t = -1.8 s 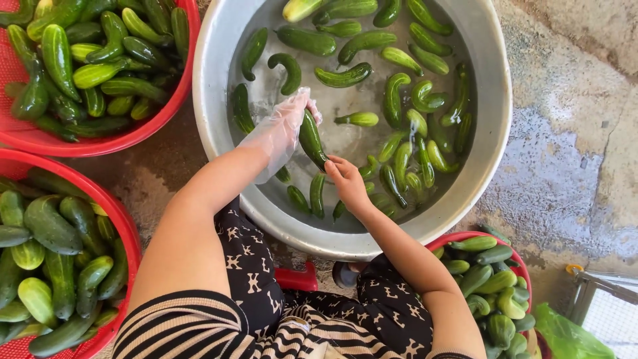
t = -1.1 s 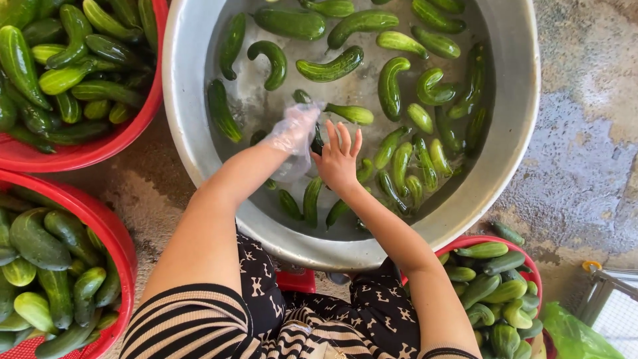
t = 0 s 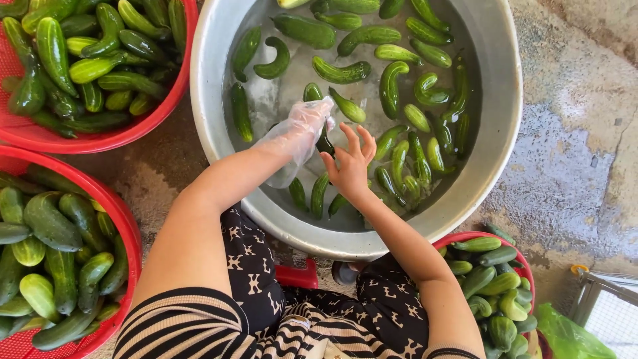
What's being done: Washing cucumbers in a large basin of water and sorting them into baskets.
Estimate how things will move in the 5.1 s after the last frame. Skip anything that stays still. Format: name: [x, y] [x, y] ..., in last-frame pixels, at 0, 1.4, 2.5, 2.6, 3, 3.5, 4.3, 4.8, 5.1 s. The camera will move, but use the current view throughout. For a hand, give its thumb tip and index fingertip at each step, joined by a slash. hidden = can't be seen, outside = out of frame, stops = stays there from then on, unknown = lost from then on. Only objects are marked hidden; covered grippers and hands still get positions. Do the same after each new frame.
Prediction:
long dark green cucumber: [319, 120] [303, 119] [310, 97] [310, 97] [314, 92] [237, 49] outside stops
curved green cucumber: [280, 59] [280, 59] [280, 59] [280, 59] [280, 59] [280, 59] [307, 83] [319, 93] [377, 168]
left hand: [335, 101]/[327, 115] [294, 76]/[296, 88] [311, 116]/[296, 89] [298, 98]/[293, 88] [302, 81]/[304, 113] [140, 10]/[131, 3] [288, 61]/[279, 14] [299, 80]/[293, 78] [332, 82]/[328, 101]
right hand: [321, 152]/[335, 155] [317, 147]/[322, 151] [317, 175]/[325, 173] [315, 179]/[321, 178] [310, 188]/[316, 186] [312, 193]/[316, 190] [309, 194]/[315, 190] [321, 166]/[325, 163] [344, 117]/[343, 115]

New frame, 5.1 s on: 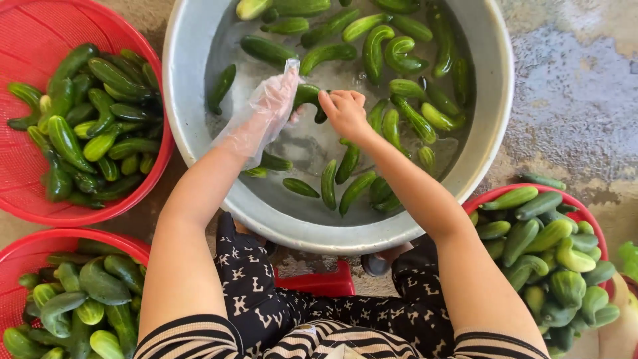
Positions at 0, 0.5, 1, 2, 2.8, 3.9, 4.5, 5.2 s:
curved green cucumber: [310, 96] [338, 69] [318, 125] [315, 126] [319, 137] [313, 139] [314, 131] [306, 137]
left hand: [289, 64]/[297, 84] [328, 33]/[330, 42] [326, 108]/[317, 107] [314, 120]/[313, 111] [328, 129]/[315, 129] [316, 130]/[310, 129] [300, 93]/[321, 119] [318, 134]/[303, 131]
right hand: [320, 95]/[325, 97] [341, 81]/[359, 71] [325, 132]/[339, 114] [326, 134]/[335, 134] [319, 146]/[331, 148] [318, 148]/[331, 149] [325, 137]/[331, 143] [317, 146]/[329, 143]

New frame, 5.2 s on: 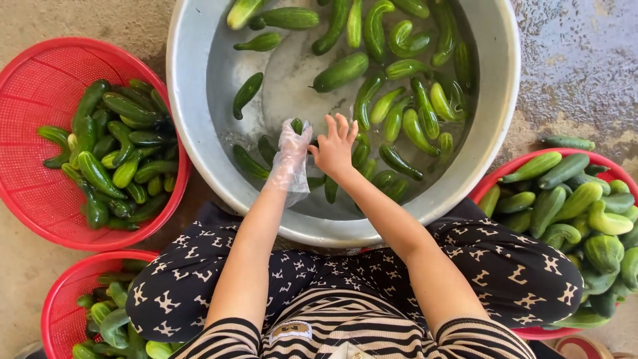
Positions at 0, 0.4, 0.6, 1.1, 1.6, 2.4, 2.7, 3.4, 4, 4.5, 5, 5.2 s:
curved green cucumber: [300, 135] [309, 137] [317, 132] [270, 108] [89, 146] hidden hidden hidden hidden hidden hidden hidden
thick green cucumber: [341, 72] [341, 72] [341, 72] [341, 72] [341, 72] [341, 72] [341, 72] [334, 77] [294, 114] [288, 123] [285, 118] [282, 120]
left hand: [315, 124]/[299, 124] [319, 121]/[314, 126] [321, 111]/[316, 104] [269, 87]/[257, 97] [141, 162]/[118, 139] [102, 153]/[88, 159] [67, 81]/[48, 76] [321, 88]/[335, 55] [268, 102]/[299, 99] [260, 81]/[271, 93] [260, 96]/[271, 81] [264, 104]/[274, 78]
right hand: [310, 145]/[322, 140] [312, 144]/[325, 145] [327, 122]/[332, 129] [313, 134]/[316, 129] [313, 135]/[315, 133] [315, 130]/[315, 127] [326, 131]/[329, 126] [337, 143]/[347, 140] [294, 148]/[316, 137] [302, 153]/[313, 128] [306, 128]/[305, 133] [303, 140]/[298, 145]

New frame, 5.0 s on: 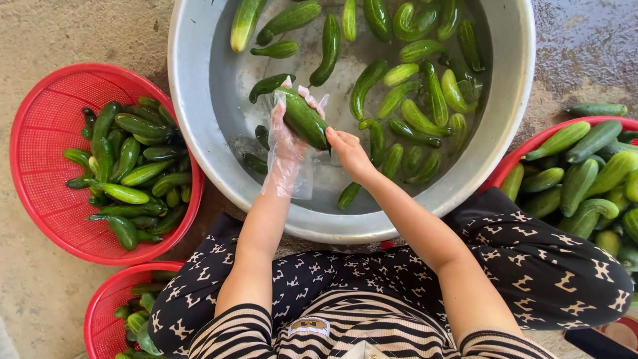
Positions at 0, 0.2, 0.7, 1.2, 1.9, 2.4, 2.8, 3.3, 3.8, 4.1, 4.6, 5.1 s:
thick green cucumber: [303, 119] [300, 120] [319, 109] [323, 126] [326, 130] [317, 129] [322, 137] [313, 131] [317, 134] [317, 138] [318, 137] [315, 120]
left hand: [276, 99]/[285, 83] [281, 107]/[288, 80] [322, 123]/[310, 86] [314, 96]/[309, 104] [337, 107]/[326, 115] [297, 100]/[300, 107] [320, 112]/[309, 123] [308, 99]/[301, 107] [315, 100]/[305, 110] [305, 114]/[302, 134] [318, 104]/[307, 115] [310, 95]/[313, 106]
right hand: [325, 126]/[323, 132] [323, 139]/[318, 144] [341, 128]/[350, 108] [327, 148]/[346, 139] [334, 151]/[344, 131] [333, 131]/[346, 148] [334, 161]/[343, 141] [317, 152]/[337, 151] [330, 142]/[339, 133] [332, 165]/[339, 140] [322, 161]/[339, 146] [325, 136]/[342, 141]

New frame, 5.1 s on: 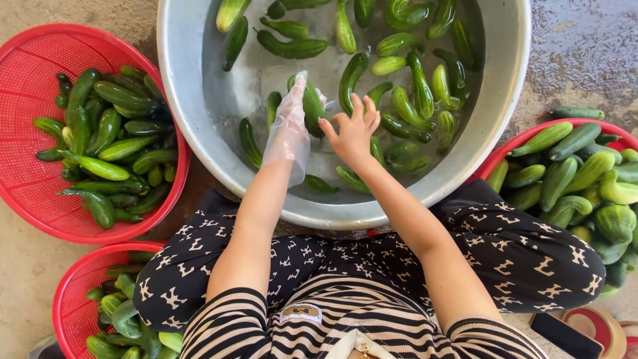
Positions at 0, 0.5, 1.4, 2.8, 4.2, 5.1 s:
thick green cucumber: [310, 106] [300, 103] [86, 83] [72, 140] stops
green cucumber with a pale yellow end: [274, 111] [274, 111] [274, 111] [283, 106] [300, 106] [303, 111]
left hand: [305, 79]/[307, 90] [320, 109]/[287, 90] [72, 77]/[98, 68] [287, 93]/[284, 106] [310, 89]/[316, 105] [307, 112]/[294, 99]
right hand: [317, 123]/[334, 129] [338, 113]/[346, 114] [333, 112]/[340, 109] [300, 127]/[314, 121] [311, 125]/[327, 118] [317, 130]/[322, 115]

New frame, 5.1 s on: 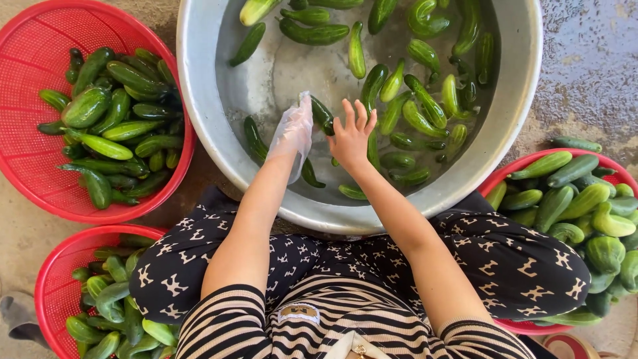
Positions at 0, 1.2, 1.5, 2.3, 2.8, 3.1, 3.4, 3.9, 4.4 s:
green cucumber with a pale yellow end: [319, 113] [318, 98] [312, 121] [318, 106] [322, 120] [317, 124] [318, 113] [313, 100] [282, 71]
left hand: [321, 114]/[309, 100] [333, 83]/[332, 97] [305, 95]/[302, 106] [298, 73]/[312, 90] [327, 103]/[320, 111] [316, 101]/[304, 110] [311, 130]/[298, 98] [284, 68]/[307, 79] [289, 58]/[285, 66]
right hand: [328, 134]/[335, 119] [328, 123]/[338, 111] [321, 145]/[330, 132] [333, 115]/[336, 126] [326, 146]/[337, 135] [326, 148]/[335, 136] [334, 140]/[339, 122] [325, 130]/[334, 117] [319, 116]/[336, 107]

